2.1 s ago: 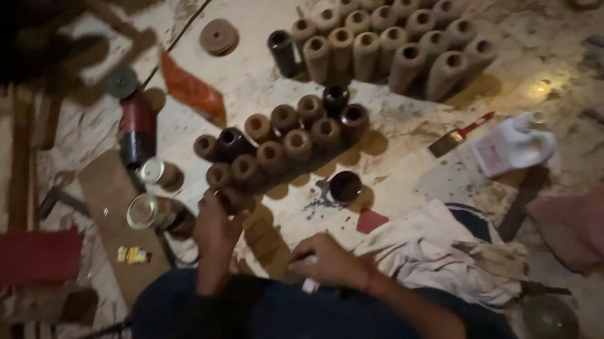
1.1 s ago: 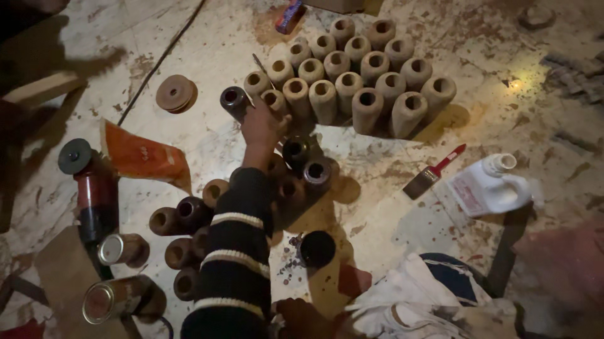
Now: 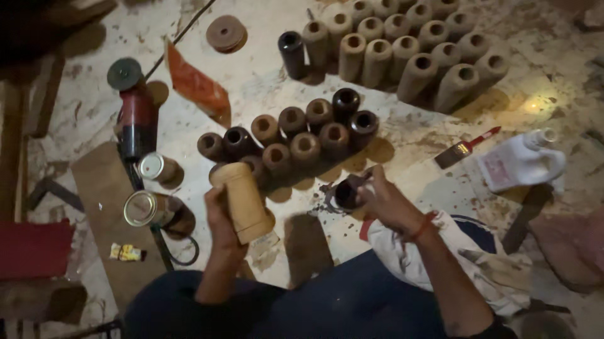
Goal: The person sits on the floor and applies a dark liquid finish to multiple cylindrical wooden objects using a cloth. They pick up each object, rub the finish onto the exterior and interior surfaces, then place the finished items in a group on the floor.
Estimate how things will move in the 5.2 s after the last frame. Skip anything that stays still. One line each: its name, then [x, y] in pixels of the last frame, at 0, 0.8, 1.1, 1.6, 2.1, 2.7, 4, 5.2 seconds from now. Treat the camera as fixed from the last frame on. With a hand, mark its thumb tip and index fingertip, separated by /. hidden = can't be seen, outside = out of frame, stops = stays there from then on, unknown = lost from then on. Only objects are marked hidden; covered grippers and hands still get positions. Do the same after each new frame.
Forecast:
pale grooved wooden cylinder: [243, 202] [289, 205] [292, 208] [308, 216] [312, 220] [315, 220] [315, 222] [321, 223]
small stain-soaked cloth: [361, 187] [365, 193] [361, 196] [310, 239] [300, 249] hidden [325, 204] hidden
left hand: [215, 185]/[242, 175] [274, 182]/[298, 183] [278, 184]/[305, 189] [293, 185]/[321, 195] [300, 191]/[325, 203] [307, 189]/[328, 196] [307, 192]/[329, 204] [313, 194]/[329, 194]
right hand: [360, 189]/[369, 182] [367, 199]/[370, 199] [364, 200]/[364, 196] [323, 247]/[324, 234] [313, 250]/[308, 243] [312, 232]/[307, 224] [320, 229]/[316, 217] [315, 229]/[308, 219]

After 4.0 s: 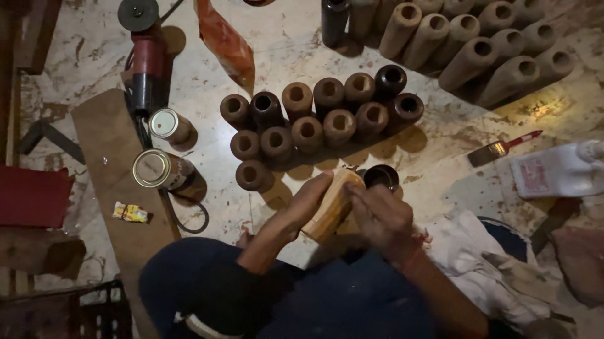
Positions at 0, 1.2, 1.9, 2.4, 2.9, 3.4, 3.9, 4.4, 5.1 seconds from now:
small stain-soaked cloth: [349, 188] hidden [390, 178] [375, 182] [393, 177] [388, 173] [378, 182] [331, 229] [325, 223]
left hand: [327, 173]/[346, 187] [333, 176]/[348, 177] [326, 172]/[341, 166] [331, 170]/[343, 167] [328, 170]/[348, 181] [320, 167]/[341, 177] [320, 165]/[340, 169] [326, 169]/[350, 184] [334, 175]/[343, 178]
right hand: [341, 214]/[339, 201] [339, 214]/[334, 203] [394, 182]/[389, 173] [377, 184]/[380, 185] [400, 177]/[393, 169] [393, 178]/[390, 171] [383, 187]/[376, 185] [357, 232]/[346, 225] [335, 224]/[330, 209]

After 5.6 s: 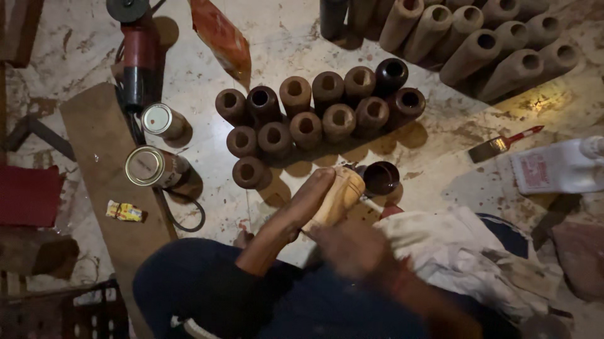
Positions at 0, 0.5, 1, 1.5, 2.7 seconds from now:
pale grooved wooden cylinder: [335, 201] [332, 204] [338, 186] [329, 186] [335, 189]
small stain-soaked cloth: [312, 232] [361, 181] [341, 223] [398, 168] [322, 222]
left hand: [332, 169]/[346, 179] [325, 168]/[346, 186] [320, 161]/[333, 162] [315, 158]/[338, 171] [322, 161]/[342, 172]
right hand: [331, 226]/[329, 220] [348, 201]/[351, 196] [346, 229]/[341, 218] [397, 169]/[397, 158] [337, 224]/[336, 214]

